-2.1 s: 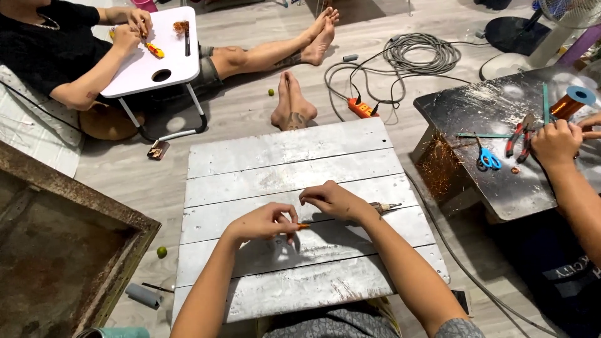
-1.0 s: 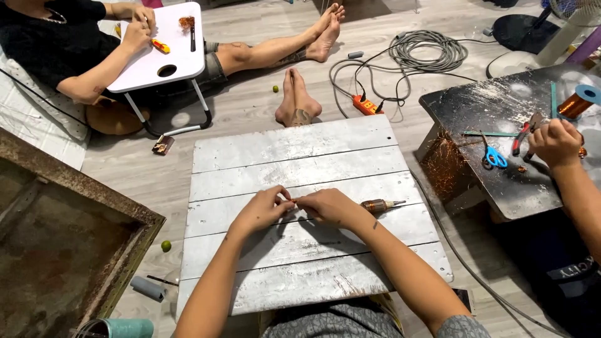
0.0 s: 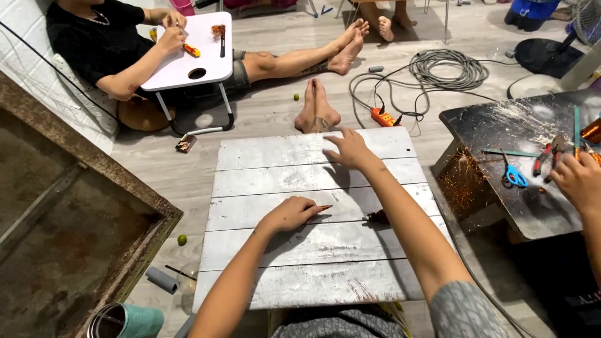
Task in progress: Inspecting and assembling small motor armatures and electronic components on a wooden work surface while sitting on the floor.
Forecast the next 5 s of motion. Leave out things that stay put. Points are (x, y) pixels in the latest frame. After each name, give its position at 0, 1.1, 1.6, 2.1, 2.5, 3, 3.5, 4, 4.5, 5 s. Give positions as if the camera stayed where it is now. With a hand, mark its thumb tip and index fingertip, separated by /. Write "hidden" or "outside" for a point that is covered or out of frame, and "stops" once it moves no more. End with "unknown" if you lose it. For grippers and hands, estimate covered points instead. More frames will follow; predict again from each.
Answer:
slim copper wire spindle: (317, 209) (317, 223) (319, 214) (318, 209) (303, 198) (274, 197) (272, 184) (278, 185) (239, 180) (243, 188)
brown motor armature: (379, 217) (379, 217) (379, 217) (391, 222) (388, 222) (381, 202) (367, 182) (372, 183) (362, 200) (379, 179)
white wooden plank table: (320, 212) (325, 229) (327, 222) stops
left hand: (319, 208)/(310, 223) (320, 220)/(311, 237) (322, 211)/(317, 229) (320, 207)/(316, 224) (301, 193)/(305, 207) (271, 176)/(281, 190) (268, 176)/(279, 193) (274, 177)/(285, 194) (224, 157)/(238, 167) (230, 168)/(245, 179)
right hand: (325, 152)/(325, 139) (318, 166)/(322, 145) (403, 222)/(396, 198) (394, 234)/(386, 217) (391, 233)/(379, 217) (379, 215)/(367, 191) (368, 195)/(366, 171) (376, 192)/(375, 171) (365, 204)/(354, 189) (368, 192)/(372, 167)

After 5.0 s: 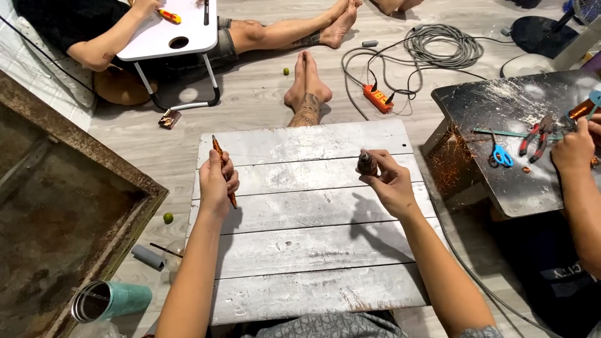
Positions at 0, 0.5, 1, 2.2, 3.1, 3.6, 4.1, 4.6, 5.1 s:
slim copper wire spindle: (224, 170) (244, 164) (250, 157) (170, 164) (170, 175) (287, 180) (304, 189) (295, 187) (295, 190)
brown motor armature: (367, 164) (388, 156) (384, 156) (371, 180) (392, 162) stops
left hand: (208, 148)/(225, 160) (240, 158)/(251, 176) (245, 152)/(257, 171) (150, 142)/(172, 154) (154, 156)/(180, 170) (289, 181)/(290, 196) (304, 192)/(299, 201) (294, 189)/(296, 197) (295, 199)/(291, 193)
right hand: (356, 176)/(361, 150) (379, 162)/(391, 142) (372, 164)/(386, 142) (366, 193)/(361, 174) (392, 172)/(398, 153) (393, 176)/(398, 154) (311, 203)/(310, 158) (303, 202)/(299, 205) (303, 205)/(296, 203)

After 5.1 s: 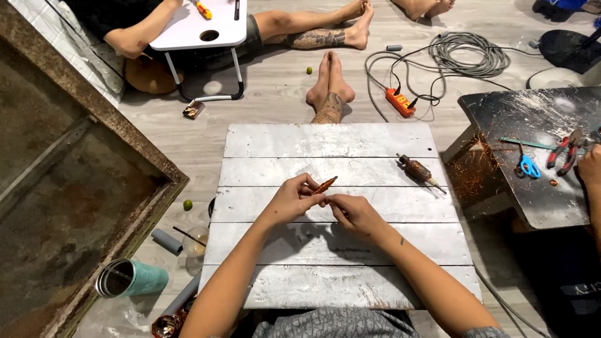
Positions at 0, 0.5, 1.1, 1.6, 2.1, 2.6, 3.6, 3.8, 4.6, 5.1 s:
slim copper wire spindle: (323, 188) (323, 189) (330, 213) (323, 203) (319, 177) (328, 213) (334, 225) (324, 204) (335, 217) (327, 200)
left hand: (323, 197)/(319, 191) (322, 193)/(323, 188) (328, 218)/(324, 215) (326, 208)/(317, 205) (318, 181)/(311, 178) (329, 218)/(320, 217) (331, 229)/(322, 221) (326, 207)/(320, 205) (332, 219)/(323, 210) (327, 207)/(323, 200)
right hand: (330, 203)/(324, 201) (331, 204)/(326, 201) (332, 205)/(331, 214) (335, 205)/(331, 205) (335, 197)/(322, 192) (338, 199)/(340, 202) (340, 203)/(332, 209) stops

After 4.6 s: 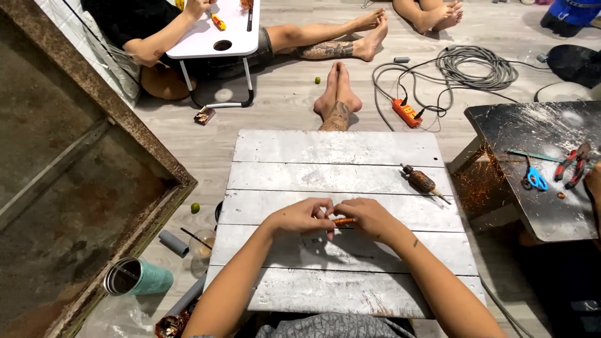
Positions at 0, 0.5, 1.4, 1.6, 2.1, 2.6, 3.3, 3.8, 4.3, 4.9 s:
slim copper wire spindle: (340, 222) (332, 206) (325, 182) (319, 176) (307, 168) (295, 162) stops
left hand: (337, 224)/(329, 215) (332, 213)/(328, 206) (324, 188)/(325, 186) (319, 181)/(319, 181) (307, 171)/(309, 171) (297, 164)/(299, 166) stops
right hand: (346, 212)/(336, 212) (343, 208)/(339, 213) (341, 199)/(338, 199) (348, 195)/(342, 193) (346, 195)/(342, 190) (357, 188)/(352, 183) (357, 190)/(349, 186) (357, 189)/(352, 187) (360, 185)/(354, 191) (365, 179)/(364, 200)

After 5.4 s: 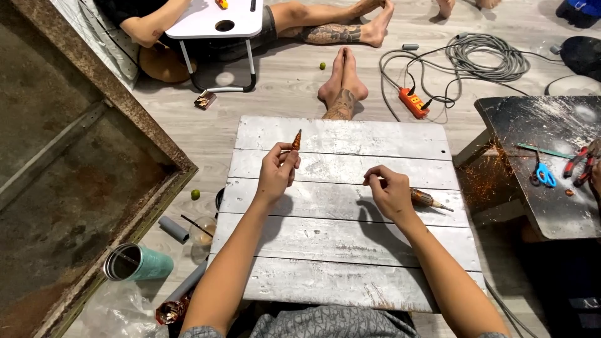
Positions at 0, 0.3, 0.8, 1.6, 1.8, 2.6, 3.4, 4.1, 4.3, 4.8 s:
slim copper wire spindle: (294, 147) (275, 139) (270, 138) (273, 138) (273, 138) (273, 138) (270, 138) (294, 175) (289, 166) (268, 142)
left hand: (294, 149)/(298, 150) (275, 141)/(279, 141) (270, 140)/(273, 141) (273, 141)/(275, 142) (273, 141)/(276, 141) (272, 141)/(275, 142) (268, 142)/(274, 144) (291, 177)/(291, 183) (288, 168)/(288, 173) (270, 145)/(270, 146)
right hand: (372, 178)/(363, 177) (364, 176)/(364, 178) (362, 179)/(359, 178) (362, 188)/(361, 186) (361, 189)/(360, 187) (360, 187)/(359, 186) (360, 180)/(353, 179) (391, 158)/(393, 163) (394, 160)/(393, 167) (373, 175)/(374, 180)

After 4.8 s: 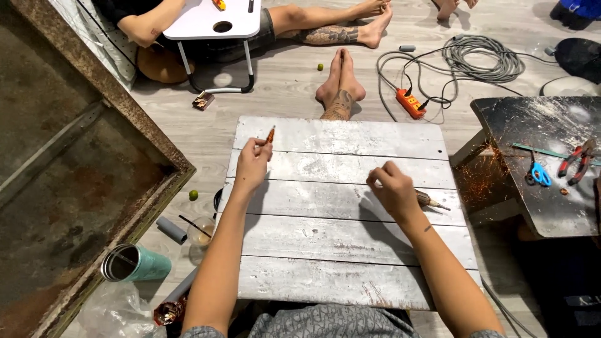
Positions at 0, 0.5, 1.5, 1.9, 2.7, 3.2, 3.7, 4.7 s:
slim copper wire spindle: (268, 142) (305, 161) (312, 163) (287, 147) (263, 136) (272, 140) (314, 166) (340, 195)
left hand: (269, 145)/(270, 146) (306, 165)/(305, 161) (312, 164)/(312, 165) (287, 149)/(289, 152) (263, 140)/(266, 142) (272, 144)/(272, 145) (314, 168)/(313, 168) (337, 197)/(340, 205)
right hand: (372, 174)/(373, 179) (344, 206)/(341, 168) (351, 190)/(349, 190) (357, 186)/(358, 188) (357, 188)/(370, 207) (351, 190)/(362, 198) (355, 186)/(362, 159) (347, 197)/(340, 204)

